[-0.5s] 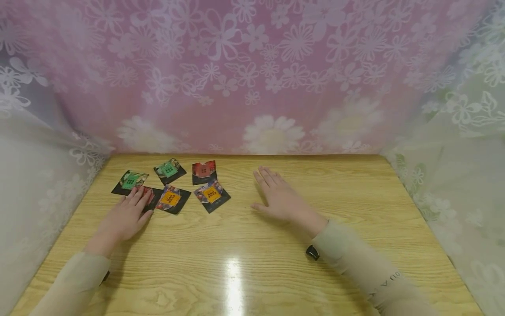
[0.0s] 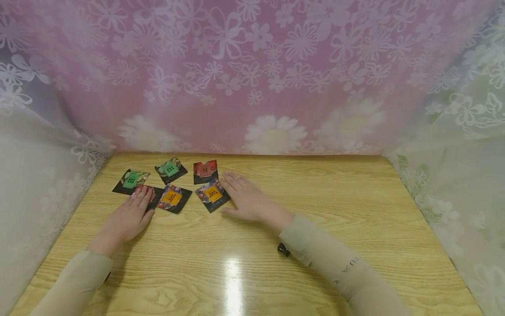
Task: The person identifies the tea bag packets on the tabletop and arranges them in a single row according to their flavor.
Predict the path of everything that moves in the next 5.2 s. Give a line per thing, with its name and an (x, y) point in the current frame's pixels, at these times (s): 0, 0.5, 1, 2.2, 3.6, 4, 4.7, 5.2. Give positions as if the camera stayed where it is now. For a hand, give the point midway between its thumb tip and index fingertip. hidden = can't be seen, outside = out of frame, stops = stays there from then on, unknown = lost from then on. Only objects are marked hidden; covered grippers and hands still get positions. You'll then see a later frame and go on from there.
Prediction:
orange-label tea packet: (212, 196) (211, 197) (218, 195) (298, 184) (364, 189) stops
right hand: (225, 193) (210, 201) (217, 201) (296, 186) (359, 190) (353, 188) (302, 184) (253, 187)

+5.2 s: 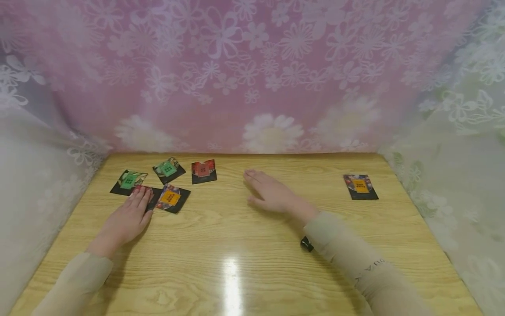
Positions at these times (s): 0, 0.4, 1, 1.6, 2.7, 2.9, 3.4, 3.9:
orange-label tea packet: (172, 199) (172, 199) (172, 199) (172, 200) (223, 195) (236, 193) (267, 188) (295, 186)
right hand: (251, 185) (216, 189) (179, 202) (173, 205) (228, 199) (239, 197) (270, 193) (297, 190)

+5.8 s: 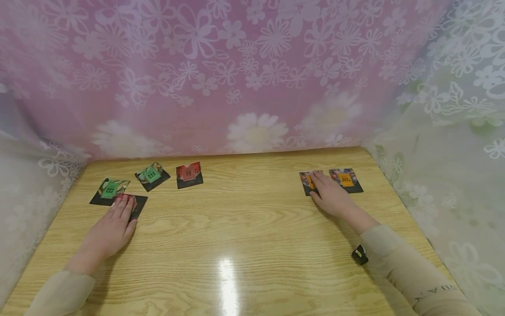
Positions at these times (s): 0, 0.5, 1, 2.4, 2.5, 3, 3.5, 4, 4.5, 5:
red tea packet: (189, 175) (189, 175) (189, 175) (189, 175) (189, 175) (189, 175) (189, 175) (193, 175) (212, 175) (233, 177)
right hand: (315, 183) (315, 182) (315, 182) (237, 178) (230, 177) (207, 174) (191, 178) (195, 181) (214, 182) (235, 184)

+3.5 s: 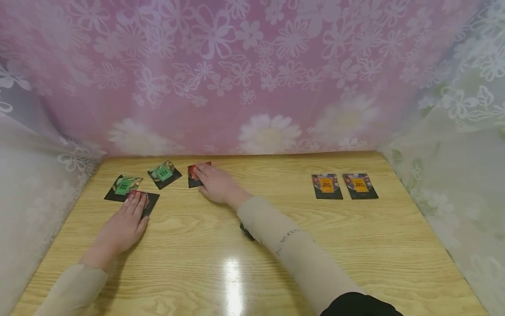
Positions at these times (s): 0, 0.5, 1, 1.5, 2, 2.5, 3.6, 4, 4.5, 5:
red tea packet: (200, 175) (204, 175) (223, 175) (244, 178) (267, 186) (287, 188) (293, 188) stops
red tea packet: (142, 204) (142, 204) (142, 204) (142, 204) (142, 204) (142, 204) (142, 204) (146, 205) (168, 204) (197, 197)
right hand: (202, 178) (206, 181) (225, 182) (246, 185) (269, 193) (289, 196) unknown

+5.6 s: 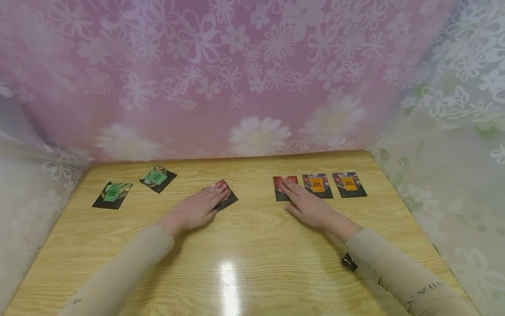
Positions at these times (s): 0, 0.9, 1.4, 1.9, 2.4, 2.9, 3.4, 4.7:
red tea packet: (222, 195) (245, 192) (248, 191) (252, 189) stops
left hand: (229, 200) (252, 195) (256, 194) (261, 193) (260, 192) (230, 185) (192, 181) (180, 181)

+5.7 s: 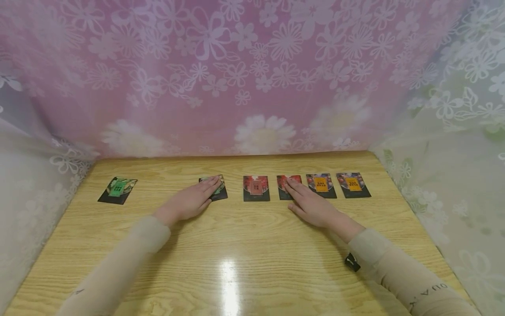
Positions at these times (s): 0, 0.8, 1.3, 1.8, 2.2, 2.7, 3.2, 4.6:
green tea packet: (213, 188) (223, 189) stops
green tea packet: (118, 190) (118, 190) (118, 190) (118, 190) (118, 190) (118, 190) (118, 190) (150, 189)
left hand: (223, 191) (232, 190) (233, 190) (222, 186) (192, 184) (159, 189) (129, 189) (159, 188)

